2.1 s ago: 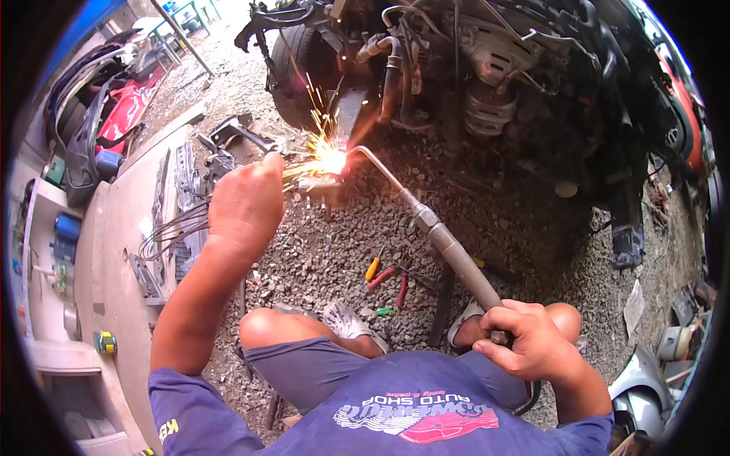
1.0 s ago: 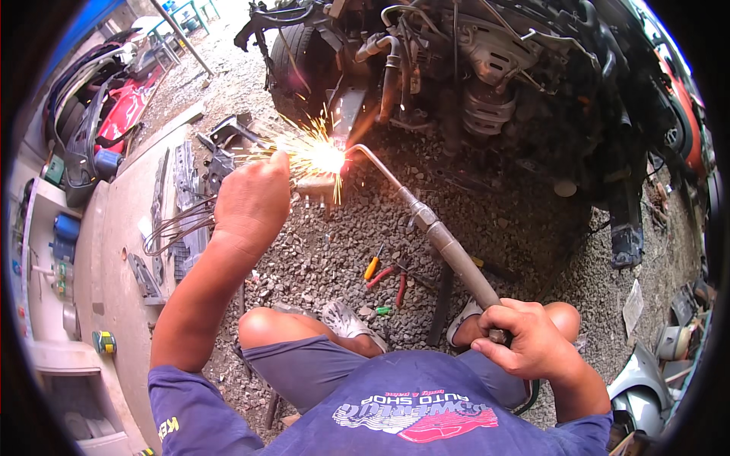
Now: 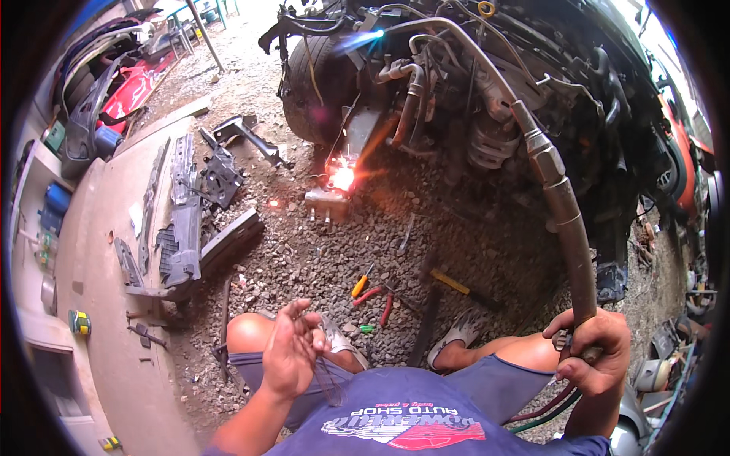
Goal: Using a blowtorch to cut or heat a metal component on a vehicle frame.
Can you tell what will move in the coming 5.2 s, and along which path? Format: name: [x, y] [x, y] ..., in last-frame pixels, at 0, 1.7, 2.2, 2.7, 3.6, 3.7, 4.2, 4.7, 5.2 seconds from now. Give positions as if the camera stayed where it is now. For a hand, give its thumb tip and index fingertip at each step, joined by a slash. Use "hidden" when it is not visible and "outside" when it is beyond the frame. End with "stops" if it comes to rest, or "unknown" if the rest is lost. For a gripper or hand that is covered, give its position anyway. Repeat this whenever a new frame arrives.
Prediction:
metal gas welding torch: [558, 194] [445, 247] stops
bundle of bent filler wire: [319, 365] [244, 231] [246, 231] [247, 230] [253, 228] [252, 228] [256, 226] stops
left hand: [281, 316]/[303, 303] [234, 264]/[249, 245] [236, 262]/[251, 242] [240, 259]/[254, 240] [243, 256]/[258, 239] [242, 257]/[257, 239] [244, 253]/[260, 236] stops
right hand: [554, 374]/[573, 354] [486, 360]/[494, 346] stops

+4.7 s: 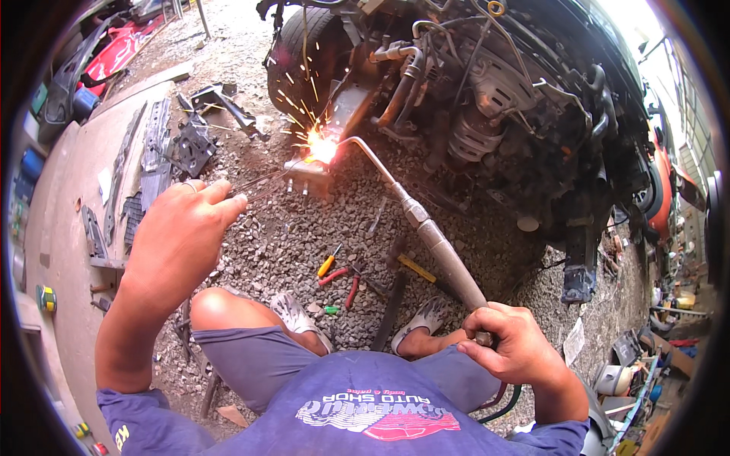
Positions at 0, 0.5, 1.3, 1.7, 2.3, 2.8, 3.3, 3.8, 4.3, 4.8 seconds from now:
metal gas welding torch: [429, 231] [428, 232] [426, 231] [426, 231] [428, 231] [453, 219] [483, 237] [410, 269] [406, 266] [395, 268]
bundle of bent filler wire: [233, 192] [237, 189] [238, 187] [240, 185] [244, 186] [219, 164] [243, 210] [330, 290] [338, 301] [351, 290]
left hand: [219, 221]/[236, 203] [223, 218]/[238, 202] [224, 216]/[239, 199] [227, 215]/[242, 199] [230, 215]/[243, 203] [201, 200]/[220, 179] [213, 247]/[232, 219] [328, 315]/[322, 287] [342, 302]/[335, 282] [355, 286]/[346, 273]

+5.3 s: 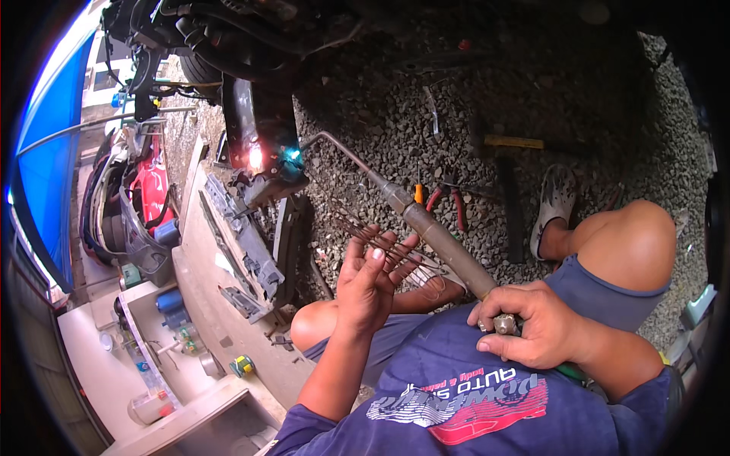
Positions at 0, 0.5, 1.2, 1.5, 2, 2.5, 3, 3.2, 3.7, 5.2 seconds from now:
bundle of bent filler wire: [386, 244] [379, 240] [382, 246] [378, 244] [376, 244] [372, 241] [372, 240] [372, 240] [371, 239] [364, 232]
left hand: [380, 250]/[378, 229] [375, 247]/[375, 224] [377, 255]/[373, 229] [375, 254]/[371, 226] [372, 254]/[367, 225] [369, 251]/[364, 221] [371, 251]/[365, 222] [371, 251]/[365, 222] [369, 249]/[364, 220] [366, 244]/[361, 215]

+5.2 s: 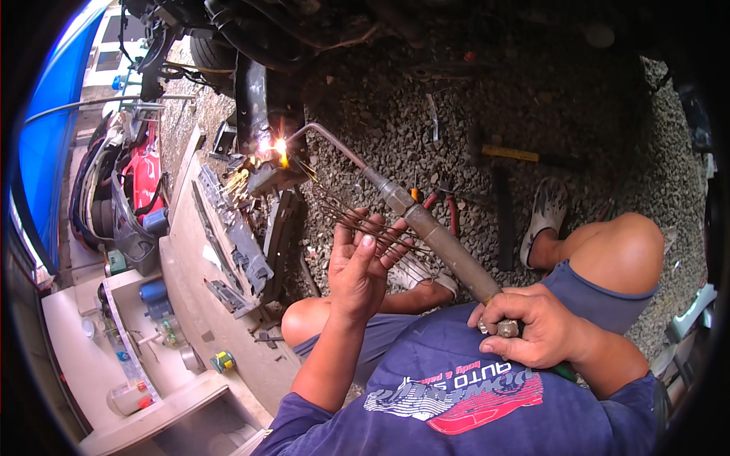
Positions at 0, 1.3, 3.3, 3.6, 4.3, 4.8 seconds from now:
bundle of bent filler wire: [367, 227] hidden [360, 216] stops

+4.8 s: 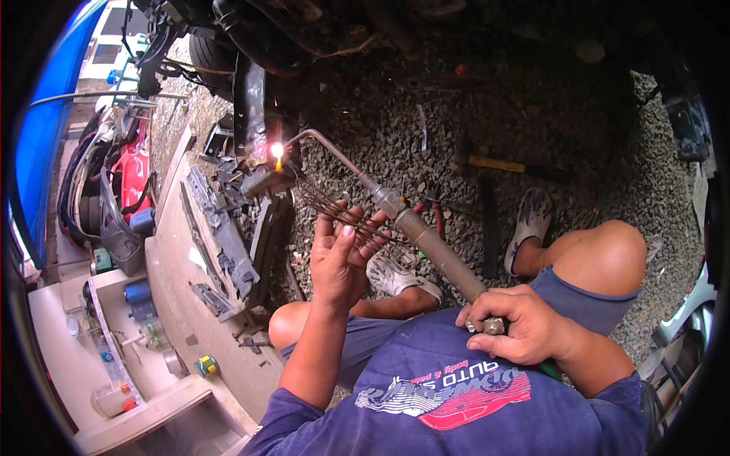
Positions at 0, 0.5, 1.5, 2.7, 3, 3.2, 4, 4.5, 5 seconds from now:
metal gas welding torch: [407, 221] [453, 163] [424, 204] stops
bundle of bent filler wire: [349, 218] [327, 231] [356, 226] [352, 220] [350, 217] [350, 216] [348, 213] stops
left hand: [348, 227]/[345, 202] [331, 247]/[326, 224] [348, 240]/[350, 222] [342, 234]/[357, 221] [340, 232]/[356, 220] [339, 232]/[355, 218] [337, 229]/[353, 215] unknown
right hand: [471, 347]/[474, 329] [513, 334]/[524, 313] [492, 326]/[492, 307] stops

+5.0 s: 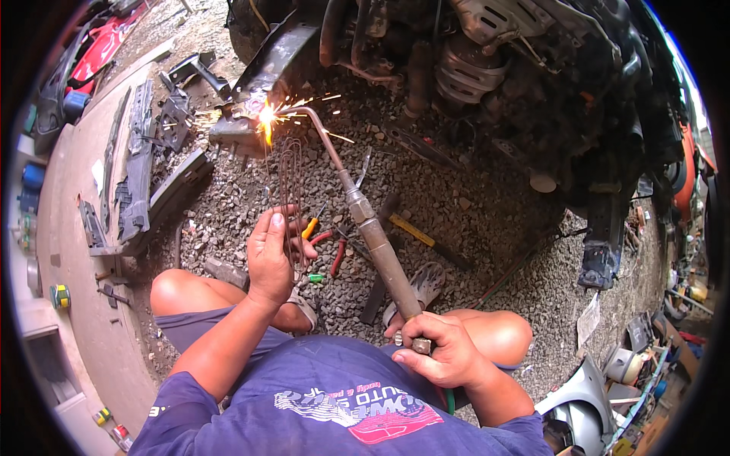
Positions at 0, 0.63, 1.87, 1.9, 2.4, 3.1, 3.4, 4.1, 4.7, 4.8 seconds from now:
bundle of bent filler wire: [291, 205] [290, 203] [289, 198] [291, 198] [289, 197] [288, 196] [288, 194] stops
left hand: [277, 214]/[293, 209] [277, 210]/[293, 205] [277, 205]/[294, 201] [277, 205]/[294, 201] [276, 204]/[292, 199] [276, 204]/[292, 197] [276, 202]/[293, 196] [275, 198]/[292, 192] stops

